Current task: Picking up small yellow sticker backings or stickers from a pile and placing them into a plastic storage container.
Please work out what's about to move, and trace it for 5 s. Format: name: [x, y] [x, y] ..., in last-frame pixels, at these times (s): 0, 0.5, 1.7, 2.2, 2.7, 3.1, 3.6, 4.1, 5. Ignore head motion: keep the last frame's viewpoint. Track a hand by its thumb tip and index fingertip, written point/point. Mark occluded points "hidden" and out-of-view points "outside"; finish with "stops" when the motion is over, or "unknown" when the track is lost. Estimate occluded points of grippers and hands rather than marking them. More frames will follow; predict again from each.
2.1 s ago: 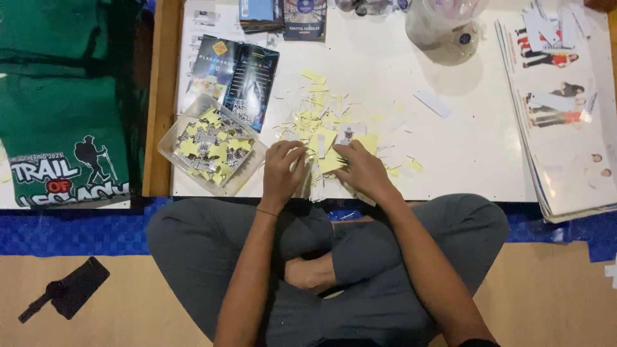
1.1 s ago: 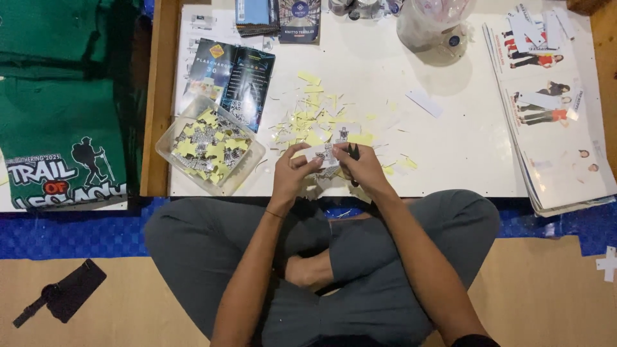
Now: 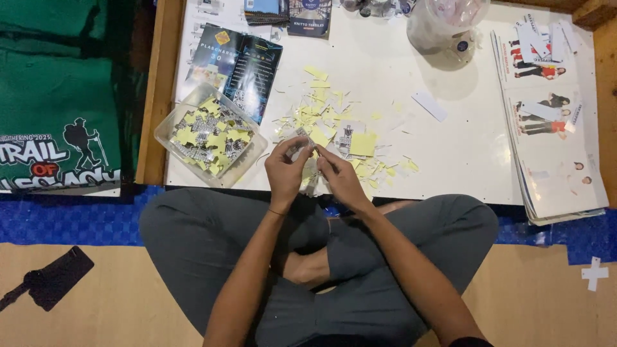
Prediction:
left hand: [311, 146]/[307, 137] [317, 150]/[313, 134] [311, 151]/[292, 126] [309, 152]/[293, 126] [309, 152]/[294, 127] [311, 152]/[294, 125] stops
right hand: [321, 158]/[316, 144] [325, 156]/[314, 151] [324, 156]/[314, 151] [324, 156]/[314, 152] [325, 156]/[316, 151] [324, 154]/[315, 164] [325, 156]/[314, 156] [325, 157]/[317, 148] [325, 155]/[322, 145]

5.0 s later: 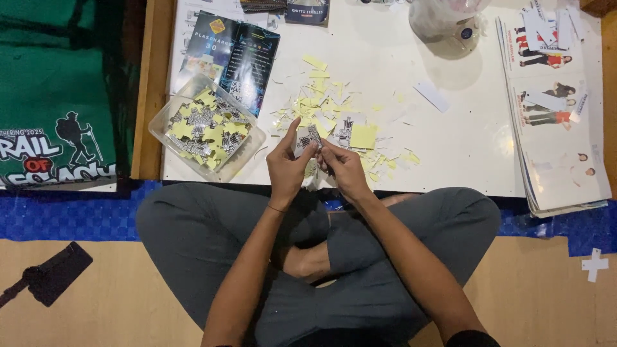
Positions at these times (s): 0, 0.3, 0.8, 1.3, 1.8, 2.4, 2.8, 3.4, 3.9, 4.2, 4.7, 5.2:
small black thread snips: [324, 157] [324, 158] [325, 158] [328, 157] [329, 157] [339, 144] [348, 140] [324, 158] stops
left hand: [313, 145]/[296, 117] [316, 146]/[297, 116] [320, 149]/[301, 118] [321, 144]/[305, 115] [324, 151]/[308, 118] [321, 149]/[304, 117] [321, 157]/[301, 113] [309, 139]/[305, 132] stops
right hand: [324, 148]/[321, 137] [325, 147]/[323, 137] [326, 146]/[324, 136] [326, 146]/[325, 135] [327, 145]/[325, 135] [326, 139]/[334, 122] [329, 143]/[330, 140] [324, 150]/[318, 135] stops

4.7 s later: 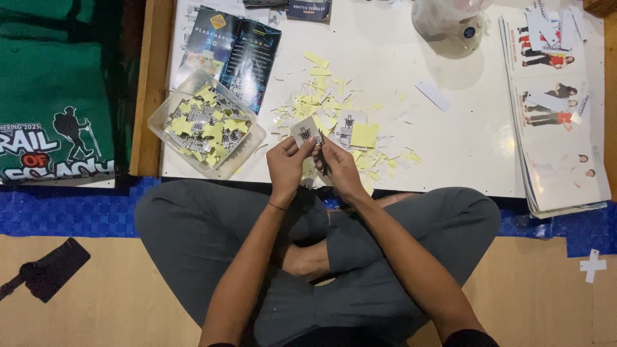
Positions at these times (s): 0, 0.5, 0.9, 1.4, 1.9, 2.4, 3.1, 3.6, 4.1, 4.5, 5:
small printed sticker with yellow backing: [305, 131] [306, 132] [305, 132] [304, 131] [305, 133] [304, 135] [309, 140] [310, 143] [309, 147] [308, 143] [317, 137]
small black thread snips: [321, 155] [322, 156] [321, 155] [321, 154] [321, 155] [323, 153] [327, 156] [326, 156] [325, 158] [340, 143] [339, 147]
left hand: [313, 137]/[307, 129] [314, 138]/[308, 130] [313, 140]/[307, 132] [314, 140]/[307, 129] [317, 142]/[308, 132] [318, 143]/[309, 133] [323, 150]/[314, 141] [322, 155]/[316, 145] [320, 156]/[316, 148] [316, 152]/[312, 143] [313, 147]/[307, 135]
right hand: [325, 145]/[319, 133] [325, 146]/[319, 135] [324, 146]/[317, 136] [323, 145]/[317, 137] [322, 146]/[315, 136] [325, 146]/[320, 128] [326, 147]/[327, 126] [326, 146]/[325, 124] [322, 145]/[318, 134] [330, 136]/[331, 118] [322, 143]/[322, 147]

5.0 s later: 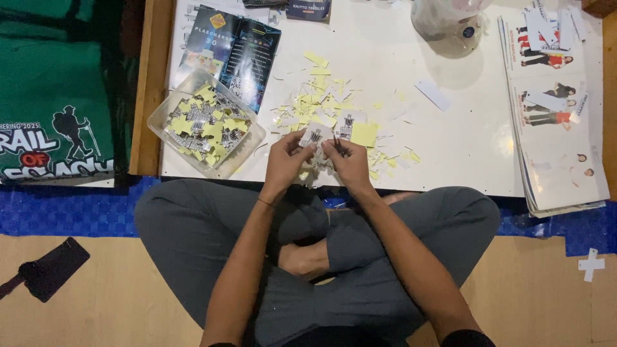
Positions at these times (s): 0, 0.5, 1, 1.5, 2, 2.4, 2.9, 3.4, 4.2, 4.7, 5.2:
small black thread snips: [338, 146] [325, 149] [324, 152] [325, 152] [327, 152] [336, 156] stops
left hand: [313, 145]/[307, 134] [313, 139]/[314, 145] [313, 140]/[316, 147] [315, 139]/[316, 147] [314, 140]/[314, 148] [315, 142]/[312, 151] stops
right hand: [322, 141]/[321, 145] [333, 138]/[314, 149] [325, 139]/[320, 161] [325, 141]/[322, 165] [322, 143]/[319, 164] [322, 141]/[313, 152] [318, 144]/[313, 152] [317, 148]/[311, 150] [320, 142]/[313, 148] [319, 141]/[323, 169] [316, 141]/[315, 157]

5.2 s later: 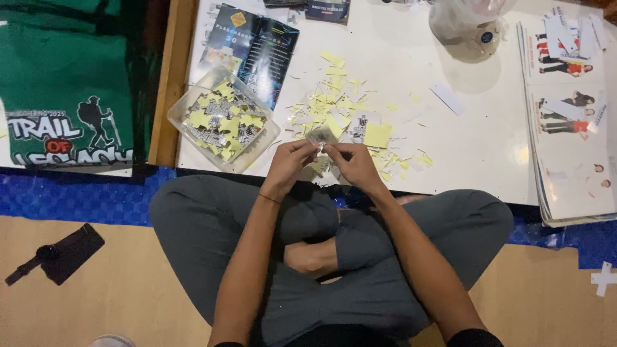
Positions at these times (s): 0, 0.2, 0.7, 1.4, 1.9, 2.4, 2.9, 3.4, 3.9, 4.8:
small printed sticker with yellow backing: [321, 138] [320, 128] [322, 142] [322, 139] [321, 147] [320, 147] [315, 146] [316, 145] [314, 144] [311, 154]
small black thread snips: [345, 154] [345, 146] [353, 149] [359, 144] [352, 153] [342, 163] [336, 164] [337, 162] [337, 162] [349, 149]
left hand: [318, 143]/[318, 154] [317, 142]/[314, 146] [325, 144]/[324, 138] [323, 143]/[321, 136] [328, 150]/[323, 158] [323, 149]/[320, 160] [320, 149]/[319, 157] [321, 150]/[319, 157] [318, 150]/[316, 156] [309, 148]/[306, 147]
right hand: [325, 141]/[323, 157] [327, 144]/[327, 143] [334, 149]/[332, 145] [340, 139]/[335, 141] [337, 150]/[332, 147] [342, 151]/[338, 172] [335, 159]/[325, 164] [333, 158]/[326, 167] [332, 155]/[329, 170] [336, 148]/[336, 148]

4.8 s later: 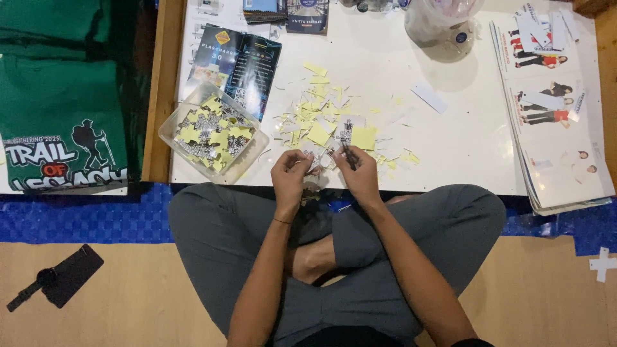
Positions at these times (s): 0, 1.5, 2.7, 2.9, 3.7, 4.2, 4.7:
small printed sticker with yellow backing: [310, 162] [317, 162] [319, 159] [319, 159] [321, 164] [324, 157] [324, 149]
small black thread snips: [348, 155] [331, 164] [339, 169] [339, 168] [339, 167] [343, 152] [348, 143]
left hand: [309, 156]/[306, 156] [316, 158]/[312, 148] [316, 158]/[307, 147] [317, 158]/[307, 146] [320, 164]/[313, 150] [327, 159]/[324, 148] [333, 154]/[327, 156]
right hand: [335, 155]/[335, 155] [327, 160]/[330, 180] [330, 157]/[331, 178] [332, 161]/[333, 180] [331, 159]/[332, 179] [328, 146]/[325, 148] [337, 140]/[336, 147]

